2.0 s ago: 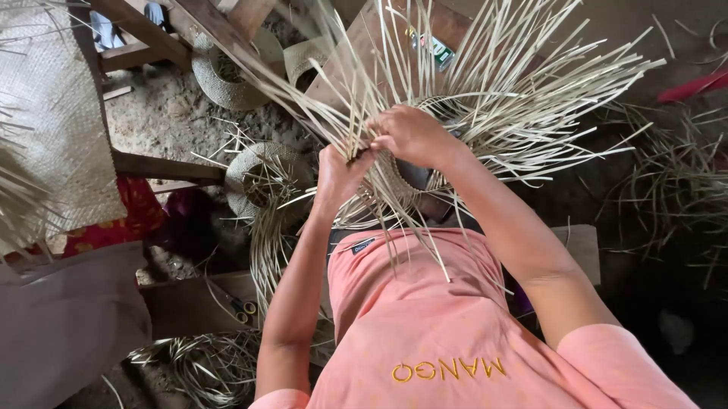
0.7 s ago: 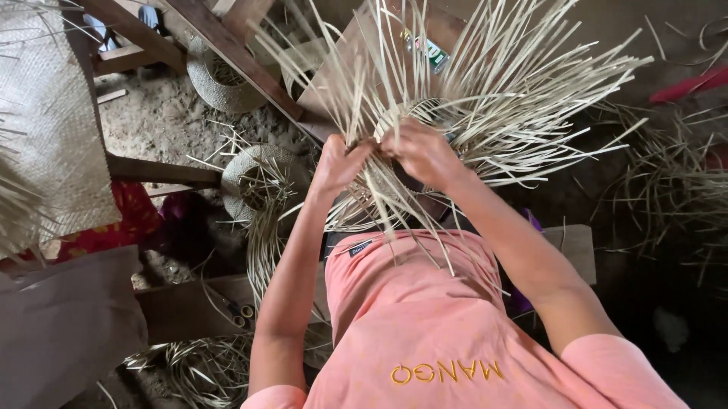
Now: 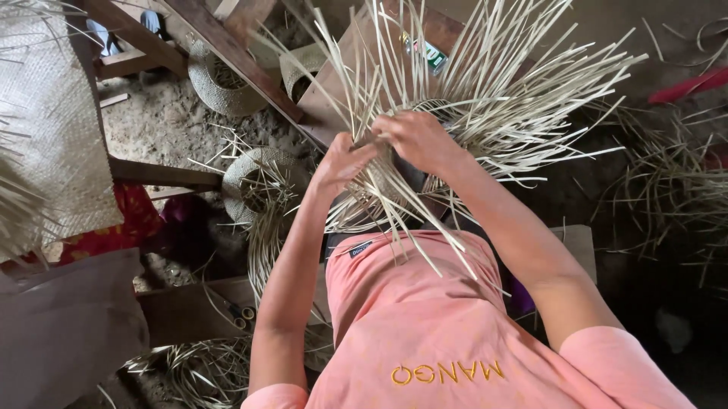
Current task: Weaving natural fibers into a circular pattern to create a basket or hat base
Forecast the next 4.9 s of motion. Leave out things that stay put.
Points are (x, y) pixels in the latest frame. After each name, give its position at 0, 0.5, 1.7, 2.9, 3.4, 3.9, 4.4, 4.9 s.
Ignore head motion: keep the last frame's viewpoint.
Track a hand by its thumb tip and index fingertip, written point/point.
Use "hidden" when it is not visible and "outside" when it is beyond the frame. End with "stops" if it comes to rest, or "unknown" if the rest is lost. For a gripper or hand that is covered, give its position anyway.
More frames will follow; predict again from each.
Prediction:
left hand: (373, 152)/(368, 165) (381, 152)/(363, 163) (382, 149)/(372, 150) (345, 156)/(334, 174) (344, 162)/(341, 151) (385, 150)/(358, 161) (365, 160)/(346, 169) (386, 141)/(364, 157)
right hand: (383, 138)/(378, 133) (396, 144)/(389, 154) (385, 142)/(402, 140) (394, 150)/(399, 152) (395, 154)/(399, 156) (391, 145)/(398, 141) (396, 137)/(402, 137) (395, 139)/(397, 139)

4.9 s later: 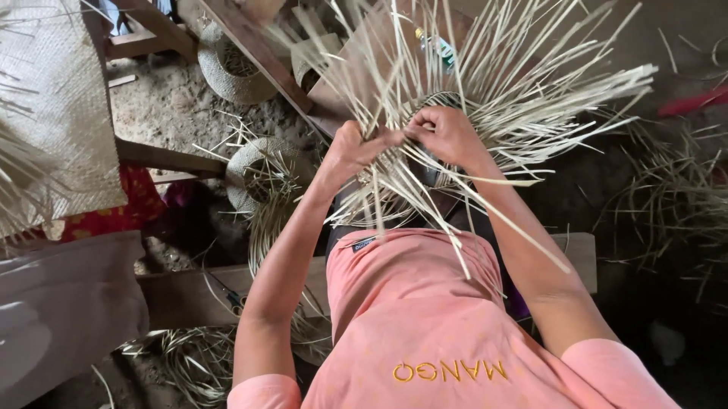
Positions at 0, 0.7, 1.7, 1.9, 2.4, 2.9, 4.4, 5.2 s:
partly woven straw basket with loose fibers: (421, 145) (426, 143) (428, 140) (429, 140) (433, 143) (452, 140) (438, 136) (439, 145)
left hand: (400, 136)/(376, 152) (413, 140)/(383, 142) (392, 129)/(379, 142) (395, 128)/(377, 146) (405, 133)/(384, 148) (414, 133)/(401, 138) (410, 135)/(392, 144) (404, 153)/(392, 164)
right hand: (408, 135)/(410, 135) (411, 123)/(415, 127) (416, 159)/(424, 157) (417, 164)/(422, 166) (480, 223)/(472, 226) (537, 269)/(535, 267) (471, 130)/(473, 128) (456, 136)/(457, 141)

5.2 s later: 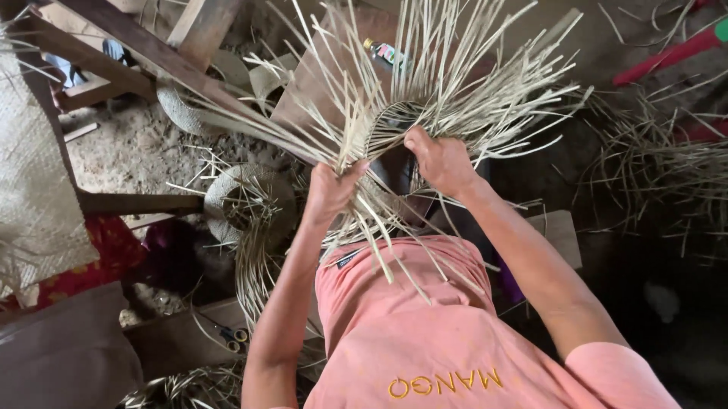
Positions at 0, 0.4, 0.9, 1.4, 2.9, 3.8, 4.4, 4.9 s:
partly woven straw basket with loose fibers: (397, 153) (400, 151) (388, 151) (379, 159) (376, 159) (379, 157) (382, 156) (386, 155)
left hand: (365, 166)/(356, 178) (363, 165)/(351, 175) (346, 169)/(340, 175) (309, 202)/(314, 199) (305, 211)/(313, 206) (324, 202)/(324, 200) (323, 192)/(323, 202) (350, 167)/(341, 189)
right hand: (410, 143)/(413, 146) (414, 143)/(415, 148) (328, 232)/(324, 232) (333, 222)/(327, 207) (318, 198)/(319, 195) (337, 210)/(333, 210) (345, 209)/(345, 207) (355, 183)/(361, 190)

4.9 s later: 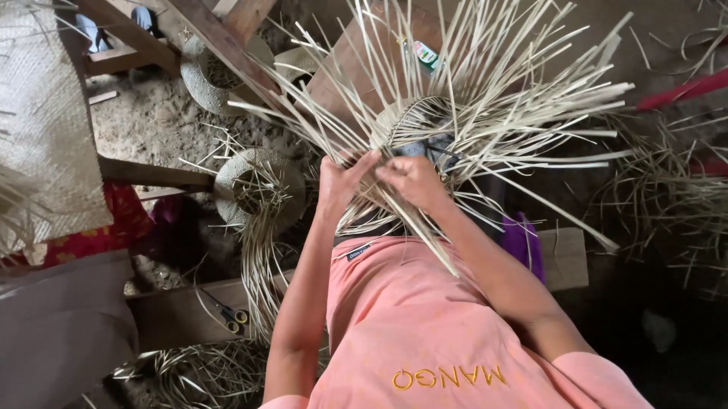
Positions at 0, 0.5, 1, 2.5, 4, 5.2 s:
left hand: (381, 154)/(369, 175) (385, 151)/(371, 175) (344, 158)/(340, 162) (322, 188)/(328, 187) (341, 186)/(347, 192) (343, 189)/(344, 188)
right hand: (380, 173)/(385, 181) (428, 194)/(429, 187) (372, 198)/(375, 202) (357, 173)/(362, 177) (535, 20)/(529, 54) (351, 173)/(344, 174)

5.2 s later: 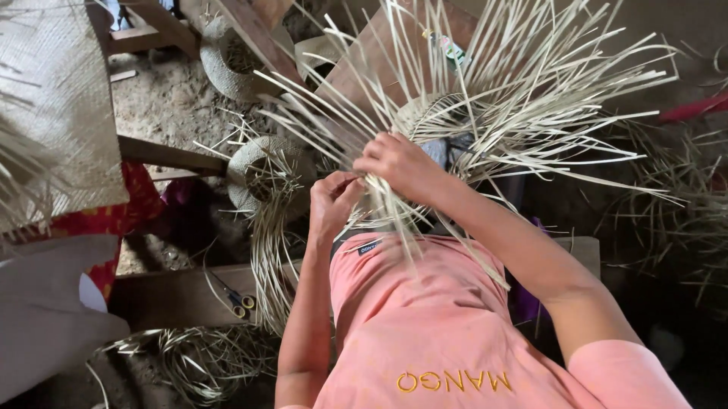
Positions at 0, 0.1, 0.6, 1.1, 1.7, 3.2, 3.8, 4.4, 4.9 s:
left hand: (362, 184)/(363, 183) (368, 184)/(367, 184) (365, 179)/(363, 184) (358, 184)/(359, 185) (351, 185)/(357, 180) (368, 178)/(370, 174) (375, 175)/(379, 176) (374, 165)/(379, 172) (371, 170)/(364, 189)
right hand: (371, 168)/(363, 169) (360, 173)/(363, 168) (363, 170)/(370, 170) (362, 169)/(369, 170) (362, 168)/(368, 172) (379, 179)/(372, 176) (382, 171)/(375, 182) (384, 169)/(381, 169) (381, 161)/(378, 158)

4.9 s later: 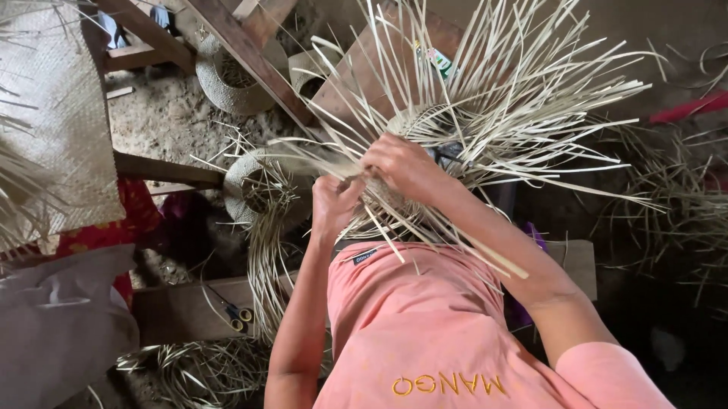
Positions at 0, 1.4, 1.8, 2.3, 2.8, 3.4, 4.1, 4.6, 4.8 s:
partly woven straw basket with loose fibers: (423, 153) (422, 154) (420, 155) (419, 155) (428, 157) (444, 157) (432, 155) (427, 158) (424, 156)
left hand: (361, 182)/(355, 201) (368, 168)/(374, 178) (374, 170)/(372, 171) (374, 167)/(381, 171) (378, 167)/(376, 165) (385, 164)/(383, 163) (384, 161)/(383, 167) (385, 164)/(380, 180) (391, 166)/(387, 183)
right hand: (371, 173)/(368, 170) (387, 170)/(378, 171) (380, 162)/(363, 160) (387, 179)/(397, 176) (429, 205)/(423, 201) (491, 255)/(489, 254) (495, 232)/(491, 234) (478, 233)/(478, 241) (486, 228)/(485, 235)

